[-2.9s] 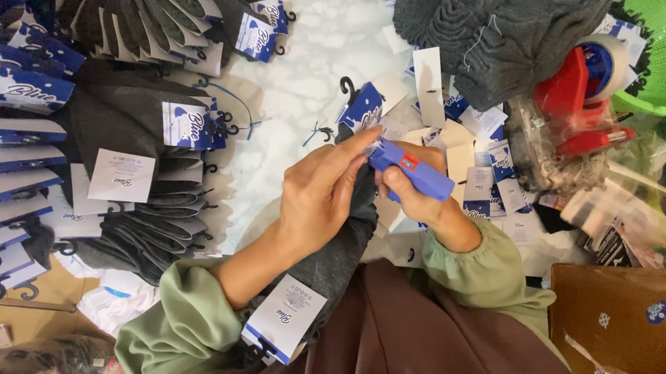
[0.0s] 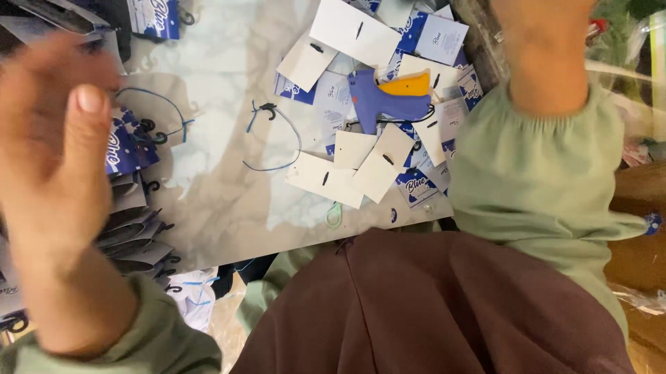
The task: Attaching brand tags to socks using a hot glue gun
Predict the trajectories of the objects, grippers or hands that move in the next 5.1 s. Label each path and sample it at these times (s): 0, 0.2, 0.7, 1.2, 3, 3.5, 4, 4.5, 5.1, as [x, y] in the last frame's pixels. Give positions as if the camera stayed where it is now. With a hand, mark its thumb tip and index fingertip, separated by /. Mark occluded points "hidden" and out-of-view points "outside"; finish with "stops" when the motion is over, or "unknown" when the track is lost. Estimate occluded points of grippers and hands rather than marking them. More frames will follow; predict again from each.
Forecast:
blue tagging gun: [387, 101] [387, 101] [387, 101] [387, 101] [499, 146] [398, 171] [404, 147] [430, 146] [436, 193]
bundle of dark gray socks: hidden [343, 113] [237, 230] [256, 225] [280, 243] [286, 244] [275, 247] [269, 248] [280, 259]
blue and white brand tag: hidden hidden hidden hidden hidden hidden hidden [398, 165] [349, 210]
blue tie string: hidden hidden [198, 177] [267, 179] [253, 191] [257, 196] [247, 193] [252, 192] [260, 192]
left hand: [81, 90]/[92, 57] [115, 116]/[183, 75] [245, 210]/[181, 160] [267, 195]/[254, 191] [262, 215]/[255, 222] [266, 220]/[260, 227] [255, 215]/[253, 216] [255, 224]/[244, 225] [312, 196]/[306, 187]

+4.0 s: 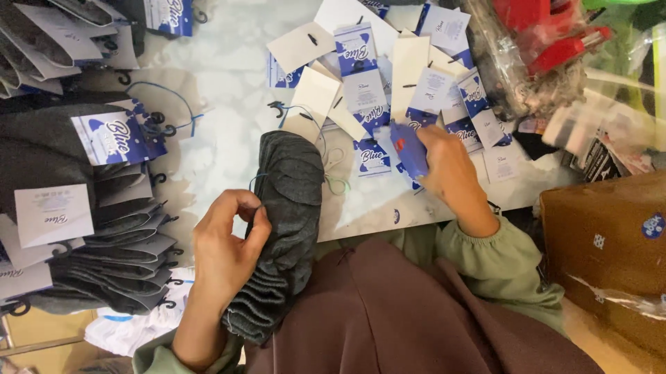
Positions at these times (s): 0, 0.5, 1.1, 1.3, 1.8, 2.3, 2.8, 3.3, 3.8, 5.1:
blue tagging gun: [408, 149] [434, 146] [441, 182] [394, 201] [393, 166] [349, 200] [341, 189] [345, 180] [466, 143] [429, 97]
bundle of dark gray socks: [279, 237] [275, 236] [286, 243] [282, 257] [287, 242] [275, 240] [279, 244] [287, 239] [269, 231] [273, 251]
blue and white brand tag: hidden [402, 165] [354, 198] [329, 206] [318, 187] [275, 147] [292, 142] [280, 143] [222, 346] [225, 353]
blue tie string: [253, 184] [258, 182] [267, 179] [266, 181] [221, 177] [178, 173] [196, 195] [215, 205] [272, 342] [265, 350]
left hand: [260, 206]/[258, 207] [260, 215]/[249, 215] [318, 186]/[312, 175] [322, 181]/[297, 190] [305, 194]/[286, 159] [260, 171]/[258, 170] [279, 186]/[274, 161] [283, 183]/[302, 157] [150, 229]/[230, 236] [309, 189]/[299, 170]
right hand: [417, 165]/[416, 149] [406, 158]/[414, 147] [369, 184]/[372, 177] [337, 232]/[329, 176] [333, 195]/[363, 150] [314, 204]/[329, 195] [307, 192]/[318, 189] [323, 181]/[323, 201] [427, 150]/[436, 154] [393, 130]/[385, 101]

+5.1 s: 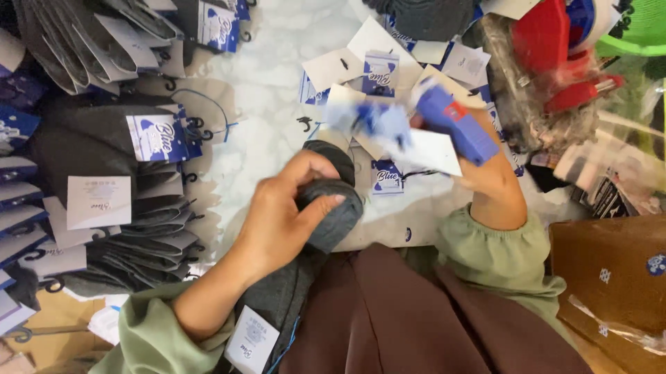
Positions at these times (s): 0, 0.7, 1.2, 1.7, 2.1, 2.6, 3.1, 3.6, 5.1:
blue tagging gun: [456, 123] [500, 165] [414, 187] [402, 174] [396, 183] [356, 209] [354, 202] [359, 198] [371, 194]
bundle of dark gray socks: [302, 249] [306, 249] [305, 258] [306, 253] [299, 249] [299, 252] [309, 257] stops
blue and white brand tag: [252, 339] [260, 333] [269, 326] [261, 329] [259, 329] [262, 329] [270, 330] [272, 330] [271, 325]
blue and white brand tag: [369, 119] [401, 167] [360, 203] [344, 187] [325, 168] [312, 153] [325, 151] [319, 144] [314, 150]
long white-backed tag card: [429, 152] [449, 194] [329, 117] stops
blue tie string: [288, 341] [292, 338] [301, 333] [295, 334] [292, 333] [297, 330] [305, 327] stops
left hand: [339, 195]/[332, 177] [366, 187]/[362, 154] [355, 171]/[331, 88] [334, 198]/[316, 133] [312, 182]/[306, 179] [292, 172]/[295, 161] [309, 183]/[311, 175] [312, 186]/[323, 170] [324, 177]/[332, 168]
right hand: [419, 149]/[414, 123] [509, 165]/[456, 157] [377, 188]/[388, 154] [354, 191]/[384, 152] [354, 184]/[371, 153] [328, 204]/[341, 201] [327, 197]/[340, 203] [331, 198]/[341, 206] [343, 195]/[350, 206]

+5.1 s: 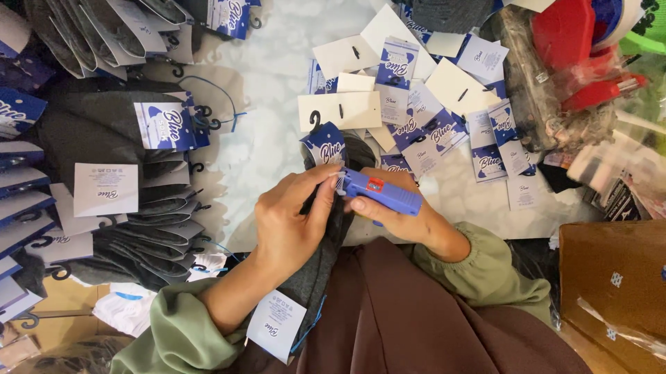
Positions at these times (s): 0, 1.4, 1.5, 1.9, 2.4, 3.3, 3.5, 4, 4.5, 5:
blue tagging gun: [380, 193] [432, 134] [460, 129] [527, 134] [539, 148] [529, 154] [523, 155] [512, 154] [501, 153] [408, 201]
bundle of dark gray socks: [318, 255] [312, 235] [313, 235] [312, 240] [316, 249] [318, 250] [319, 249] [320, 248] [316, 245] [315, 263]
blue and white brand tag: [324, 148] [263, 303] [262, 304] [263, 305] [261, 316] [269, 315] [271, 315] [272, 311] [269, 309] [278, 315]
blue and white brand tag: hidden [413, 122] [423, 135] [473, 148] [468, 157] [463, 160] [459, 161] [449, 160] [437, 157] [359, 200]
blue tie string: [311, 324] [290, 331] [290, 331] [289, 332] hidden hidden hidden hidden hidden hidden
left hand: [333, 176]/[341, 167] [316, 194]/[312, 189] [316, 193]/[317, 193] [315, 194]/[317, 190] [351, 210]/[345, 178] [329, 196]/[349, 191] [325, 195]/[345, 195] [321, 190]/[358, 183] [324, 187]/[318, 169] [351, 188]/[327, 143]
right hand: [351, 194]/[358, 205] [417, 141]/[430, 131] [433, 136]/[441, 127] [470, 131]/[480, 125] [485, 140]/[498, 129] [474, 146]/[486, 137] [470, 148]/[478, 139] [457, 145]/[470, 139] [446, 145]/[457, 138] [362, 202]/[368, 172]

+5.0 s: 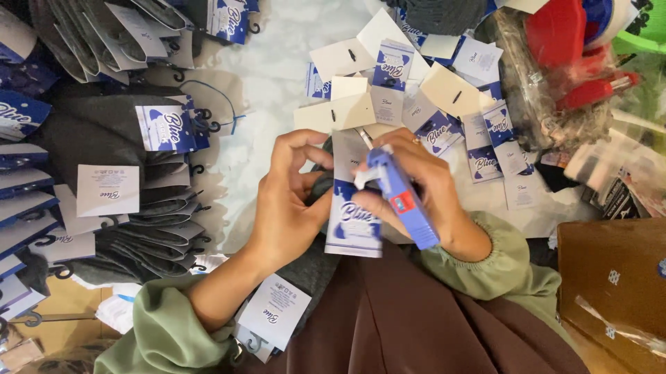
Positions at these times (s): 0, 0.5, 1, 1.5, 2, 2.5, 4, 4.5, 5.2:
blue tagging gun: [402, 197] [404, 176] [371, 212] [365, 212] [363, 197] [365, 193] [444, 95] [403, 92] [483, 108]
bundle of dark gray socks: [310, 260] [311, 246] [309, 246] [311, 248] [319, 251] [319, 250] [288, 255] [296, 245] [297, 252]
blue and white brand tag: [274, 311] [265, 308] [267, 306] [272, 308] [288, 316] [286, 314] hidden hidden hidden
blue and white brand tag: [354, 197] [346, 192] [322, 162] [324, 160] [327, 153] [320, 146] [217, 315] [240, 301] [248, 299]
blue and white brand tag: hidden hidden hidden hidden hidden hidden hidden [381, 120] [435, 127]
left hand: [346, 186]/[322, 141] [329, 196]/[330, 162] [299, 176]/[301, 182] [304, 175]/[303, 162] [313, 190]/[310, 169] [316, 182]/[324, 160] [317, 219]/[302, 232] [309, 184]/[326, 169] [323, 197]/[335, 175]
right hand: [357, 199]/[362, 170] [356, 190]/[372, 164] [343, 210]/[356, 208] [338, 207]/[351, 210] [337, 199]/[352, 208] [346, 195]/[347, 218] [411, 94]/[418, 79] [390, 101]/[395, 91] [432, 114]/[438, 95]

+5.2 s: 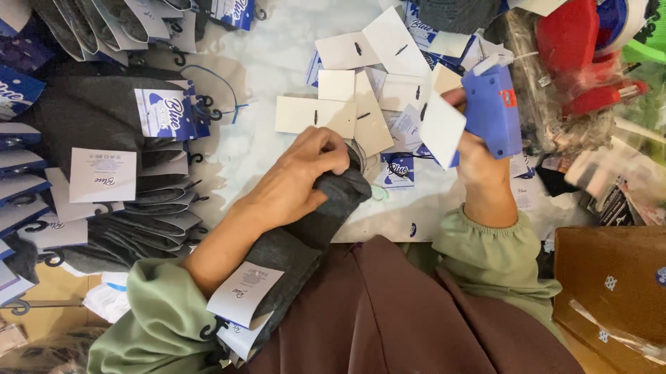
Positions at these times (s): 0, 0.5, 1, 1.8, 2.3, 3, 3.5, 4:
blue tagging gun: [491, 109] [527, 150] [396, 175] [371, 202] [366, 192] [377, 186] [436, 150] [495, 127]
bundle of dark gray socks: [297, 247] [305, 246] [302, 245] [309, 239] [318, 241] [326, 237] [302, 232] [312, 234]
blue and white brand tag: [245, 293] [259, 296] [257, 294] [269, 288] [283, 291] [291, 294] hidden hidden
blue and white brand tag: [441, 127] [451, 165] [347, 185] [325, 147] [332, 146] [327, 151] [249, 282] [263, 285]
left hand: [325, 192]/[339, 170] [338, 197]/[335, 175] [326, 188]/[312, 155] [302, 160]/[303, 166] [321, 175]/[325, 152] [308, 184]/[290, 134] [320, 187]/[304, 170] [326, 202]/[327, 181]
right hand: [440, 113]/[447, 94] [437, 157]/[459, 135] [345, 188]/[357, 154] [345, 198]/[357, 198] [339, 189]/[351, 193] [358, 193]/[365, 216] [432, 159]/[441, 143] [453, 126]/[465, 123]

